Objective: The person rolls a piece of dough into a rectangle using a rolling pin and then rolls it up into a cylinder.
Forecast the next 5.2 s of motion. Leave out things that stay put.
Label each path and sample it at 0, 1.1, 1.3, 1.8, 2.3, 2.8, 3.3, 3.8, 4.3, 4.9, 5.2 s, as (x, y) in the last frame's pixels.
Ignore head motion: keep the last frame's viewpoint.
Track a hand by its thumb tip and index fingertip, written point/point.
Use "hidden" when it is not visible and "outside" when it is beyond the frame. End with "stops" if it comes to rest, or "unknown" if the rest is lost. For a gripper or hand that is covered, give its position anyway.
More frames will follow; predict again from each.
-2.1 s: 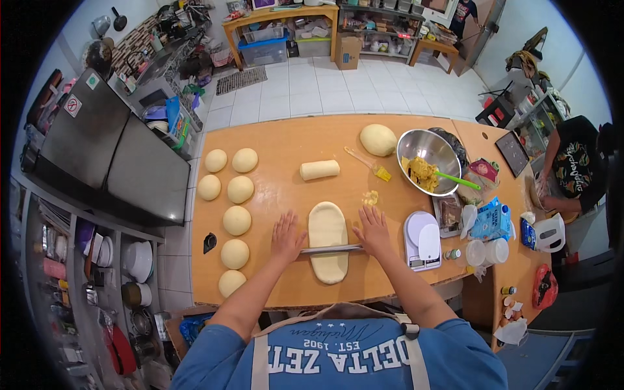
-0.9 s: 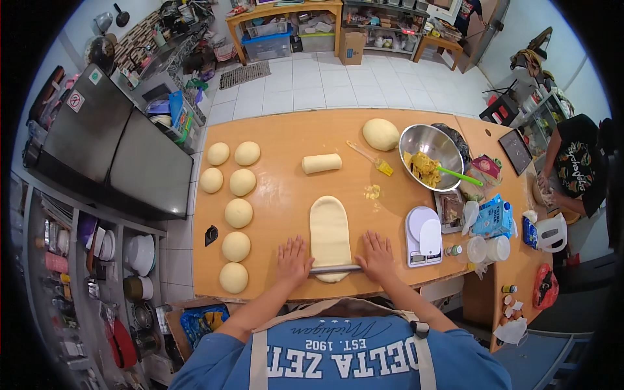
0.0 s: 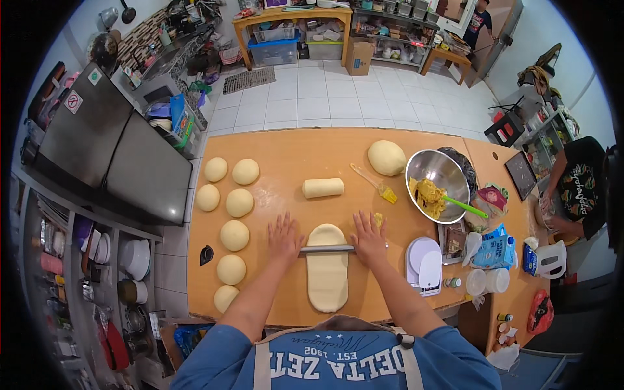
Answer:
steel rolling pin: (329, 249) (329, 227) (331, 225) (331, 255) (326, 263) (312, 263) (328, 263) (340, 261) (360, 262) (366, 258) (382, 250)
left hand: (303, 238)/(295, 219) (309, 207)/(300, 187) (308, 209)/(300, 190) (357, 236)/(357, 218) (344, 259)/(351, 240) (317, 262)/(324, 241) (341, 264)/(346, 242) (369, 262)/(374, 241) (338, 303)/(340, 279) (332, 306)/(335, 283) (321, 245)/(307, 220)
right hand: (351, 235)/(357, 216) (348, 213)/(356, 198) (346, 224)/(356, 216) (331, 291)/(339, 276) (324, 301)/(332, 283) (312, 316)/(308, 300) (327, 313)/(327, 300) (339, 308)/(341, 299) (362, 307)/(363, 293) (366, 287)/(365, 273) (363, 267)/(361, 252)

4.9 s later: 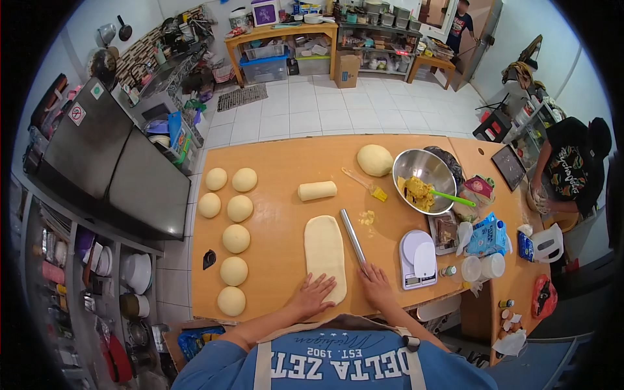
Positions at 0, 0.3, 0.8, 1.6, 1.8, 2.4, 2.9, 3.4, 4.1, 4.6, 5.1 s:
steel rolling pin: (362, 257) (378, 249) stops
flattened dough sheet: (325, 259) (325, 259) (323, 265) (327, 279) (326, 287) (329, 260) (327, 236) (327, 244) stops
left hand: (332, 303)/(334, 281) (317, 246)/(302, 223) (322, 239)/(313, 228) (316, 264)/(319, 260) (317, 279)/(319, 274) (319, 226)/(323, 215) (321, 276)/(321, 271) (334, 291)/(326, 252) (343, 287)/(336, 232) (333, 281)/(321, 243) (323, 300)/(325, 283)
right hand: (363, 283)/(361, 269) (358, 263)/(355, 249) (325, 232)/(327, 220) (341, 261)/(335, 256) (345, 275)/(338, 271) (359, 225)/(347, 217) (344, 277)/(336, 270) (337, 290)/(346, 255) (338, 278)/(346, 235) (334, 276)/(339, 243) (342, 305)/(341, 286)

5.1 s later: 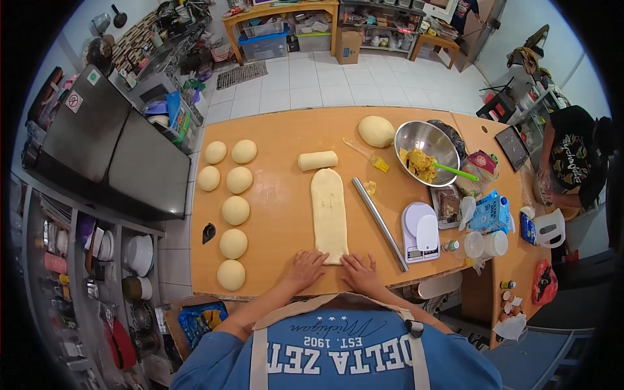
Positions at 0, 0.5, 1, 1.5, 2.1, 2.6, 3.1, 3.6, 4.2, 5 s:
left hand: (324, 273)/(326, 255) (325, 248)/(324, 241) (321, 272)/(325, 257) (323, 282)/(322, 258) (322, 286)/(320, 261) (321, 286)/(320, 262) (321, 288)/(320, 263) (320, 291)/(321, 268) stops
right hand: (343, 278)/(343, 258) (343, 249)/(344, 243) (345, 268)/(340, 256) (344, 278)/(347, 259) (341, 285)/(344, 270) (331, 284)/(333, 266) (328, 283)/(328, 266) (329, 285)/(330, 271) (328, 283)/(329, 271) (334, 281)/(332, 269)

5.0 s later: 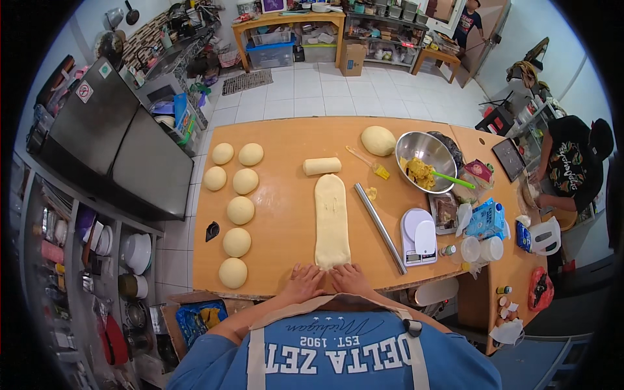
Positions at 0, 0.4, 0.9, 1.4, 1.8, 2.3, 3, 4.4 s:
left hand: (324, 293)/(323, 271) (323, 290)/(320, 270) (325, 288)/(320, 267) (324, 244)/(312, 221) (328, 195)/(315, 182) (321, 189)/(317, 183) (333, 204)/(328, 184) (327, 239)/(320, 215)
right hand: (335, 283)/(333, 271) (338, 280)/(337, 271) (340, 279)/(337, 270) (351, 233)/(352, 220) (339, 190)/(339, 184) (340, 187)/(343, 184) (330, 195)/(332, 182) (336, 239)/(345, 215)

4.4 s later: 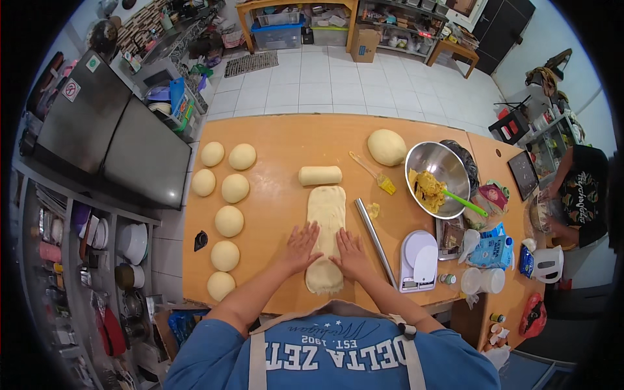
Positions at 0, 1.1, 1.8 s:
left hand: (320, 255)/(314, 229) (311, 311)/(307, 284) (311, 311)/(310, 289)
right hand: (330, 256)/(341, 230) (337, 301)/(339, 286) (322, 305)/(319, 294)

